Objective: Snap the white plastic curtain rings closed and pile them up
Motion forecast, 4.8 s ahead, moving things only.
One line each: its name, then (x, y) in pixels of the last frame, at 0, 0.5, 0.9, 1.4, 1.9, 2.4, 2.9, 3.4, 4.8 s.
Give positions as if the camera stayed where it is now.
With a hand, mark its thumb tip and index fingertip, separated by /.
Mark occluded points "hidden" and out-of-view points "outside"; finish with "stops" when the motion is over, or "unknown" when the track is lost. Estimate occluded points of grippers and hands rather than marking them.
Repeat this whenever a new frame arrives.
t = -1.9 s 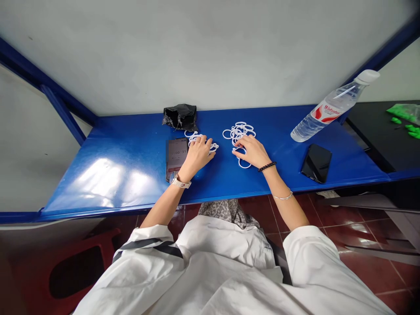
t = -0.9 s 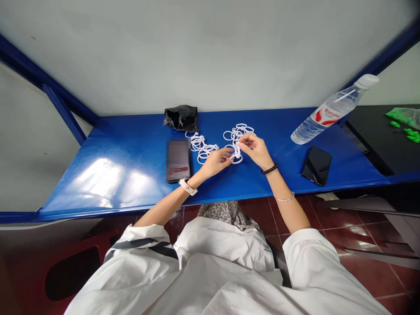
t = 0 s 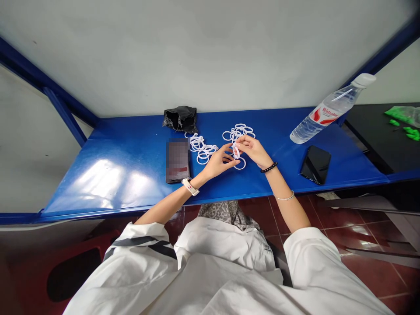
white plastic curtain ring: hidden hidden hidden hidden hidden (229, 150) (229, 150) (226, 150) (219, 148)
left hand: (239, 161)/(235, 145) (238, 156)/(235, 145) (240, 162)/(234, 159) (239, 164)/(235, 158) (237, 161)/(235, 151) (204, 146)/(199, 138) (202, 145)/(197, 135) (227, 156)/(231, 141) (224, 152)/(222, 143)
right hand: (232, 144)/(236, 144) (233, 146)/(230, 142) (233, 147)/(233, 150) (235, 149)/(235, 154) (234, 145)/(233, 149) (236, 147)/(235, 147) (236, 152)/(237, 151) (233, 150)/(232, 149) (234, 144)/(232, 145)

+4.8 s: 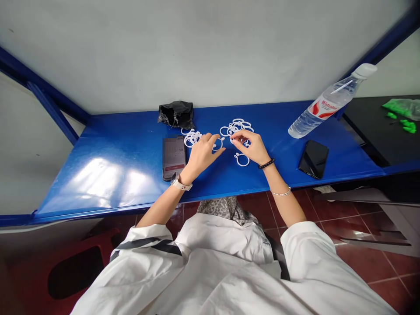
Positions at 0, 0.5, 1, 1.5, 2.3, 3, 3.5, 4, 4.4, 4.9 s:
white plastic curtain ring: (243, 159) (243, 160) (241, 159) (233, 152) (232, 155) hidden hidden hidden hidden hidden
white plastic curtain ring: hidden hidden hidden hidden hidden (250, 141) (233, 150) (232, 153) stops
left hand: (222, 148)/(220, 139) (210, 147)/(203, 141) (234, 156)/(231, 147) (239, 159)/(238, 151) (237, 158)/(238, 154) (212, 144)/(202, 143) (235, 157)/(234, 139) (237, 159)/(238, 143) (237, 159)/(238, 144) (239, 159)/(240, 149)
right hand: (232, 140)/(230, 141) (233, 158)/(244, 155) (234, 155)/(240, 154) (232, 150)/(233, 148) (234, 148)/(237, 149) (248, 142)/(251, 144) (236, 154)/(238, 152) (231, 156)/(234, 152) (231, 152)/(235, 150) (232, 152)/(241, 152)

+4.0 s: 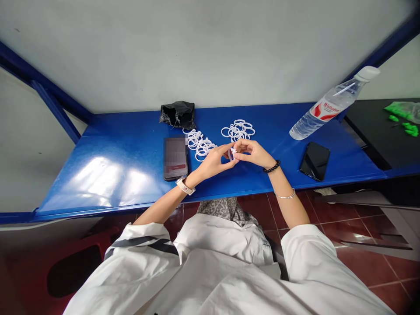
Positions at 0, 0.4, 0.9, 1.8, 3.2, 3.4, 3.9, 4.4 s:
white plastic curtain ring: (233, 154) (232, 153) (233, 155) (223, 154) hidden hidden hidden hidden
white plastic curtain ring: hidden hidden hidden hidden (227, 143) (231, 153) stops
left hand: (238, 160)/(239, 144) (238, 159)/(239, 145) (240, 160)/(240, 150) (226, 157)/(226, 144) (234, 149)/(234, 141) (237, 157)/(236, 147) stops
right hand: (232, 157)/(235, 153) (232, 153)/(235, 151) (233, 153)/(241, 153) (245, 138)/(243, 139) (232, 149)/(232, 149) (233, 148)/(232, 142) (230, 151)/(233, 152) (230, 150)/(232, 152)

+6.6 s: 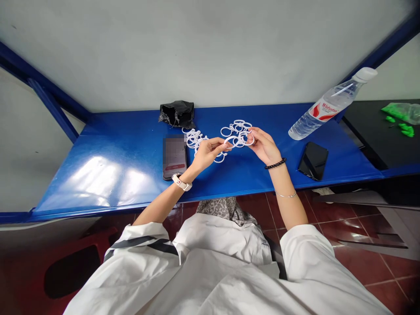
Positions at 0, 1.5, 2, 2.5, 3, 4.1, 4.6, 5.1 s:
white plastic curtain ring: (230, 142) (230, 151) (228, 149) (220, 152) hidden hidden hidden hidden
white plastic curtain ring: hidden hidden hidden (239, 142) (240, 142) (232, 155) (231, 156) (216, 148)
left hand: (231, 143)/(231, 146) (238, 156)/(236, 146) (234, 153)/(231, 145) (225, 156)/(221, 147) (229, 151)/(228, 140) (239, 160)/(234, 157) (239, 161)/(234, 158) (222, 148)/(214, 145)
right hand: (252, 130)/(250, 130) (233, 144)/(233, 147) (240, 137)/(234, 143) (244, 143)/(241, 144) (241, 138)/(243, 140) (233, 154)/(233, 153) (232, 155)/(234, 156) (242, 140)/(240, 142)

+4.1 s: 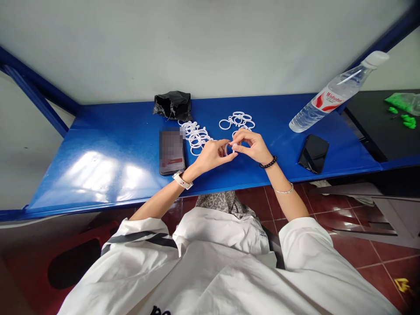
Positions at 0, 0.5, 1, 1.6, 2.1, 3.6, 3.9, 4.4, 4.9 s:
white plastic curtain ring: (230, 149) (230, 149) (214, 142) hidden hidden hidden hidden hidden hidden
white plastic curtain ring: (238, 135) (238, 135) (238, 135) (238, 134) (228, 134) (230, 149) (230, 150) (228, 155) (227, 143)
left hand: (238, 154)/(233, 151) (238, 155)/(233, 151) (221, 142)/(212, 138) (218, 139)/(214, 139) (225, 133)/(227, 134) (234, 142)/(233, 143) (235, 143)/(233, 145) (237, 145)/(231, 152) (232, 147)/(231, 137)
right hand: (231, 148)/(232, 147) (231, 148)/(233, 149) (241, 132)/(239, 135) (239, 137)/(237, 140) (232, 140)/(233, 141) (231, 144)/(231, 144) (231, 145)/(232, 145) (230, 149)/(236, 150) (235, 133)/(233, 138)

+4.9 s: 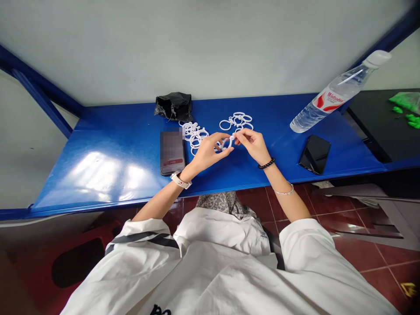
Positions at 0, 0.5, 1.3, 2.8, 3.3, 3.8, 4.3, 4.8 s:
white plastic curtain ring: (239, 135) (239, 137) (251, 127) (236, 150) (238, 149) (238, 149) (219, 141) (212, 136)
left hand: (233, 147)/(232, 138) (221, 143)/(218, 137) (228, 145)/(228, 139) (236, 145)/(236, 138) (237, 149)/(237, 144) (237, 145)/(236, 141) (225, 143)/(224, 138) (209, 134)/(214, 134)
right hand: (235, 134)/(233, 139) (238, 144)/(238, 143) (254, 119)/(253, 123) (228, 158)/(226, 147) (230, 157)/(227, 151) (229, 154)/(228, 149) (225, 152)/(220, 141) (248, 139)/(243, 139)

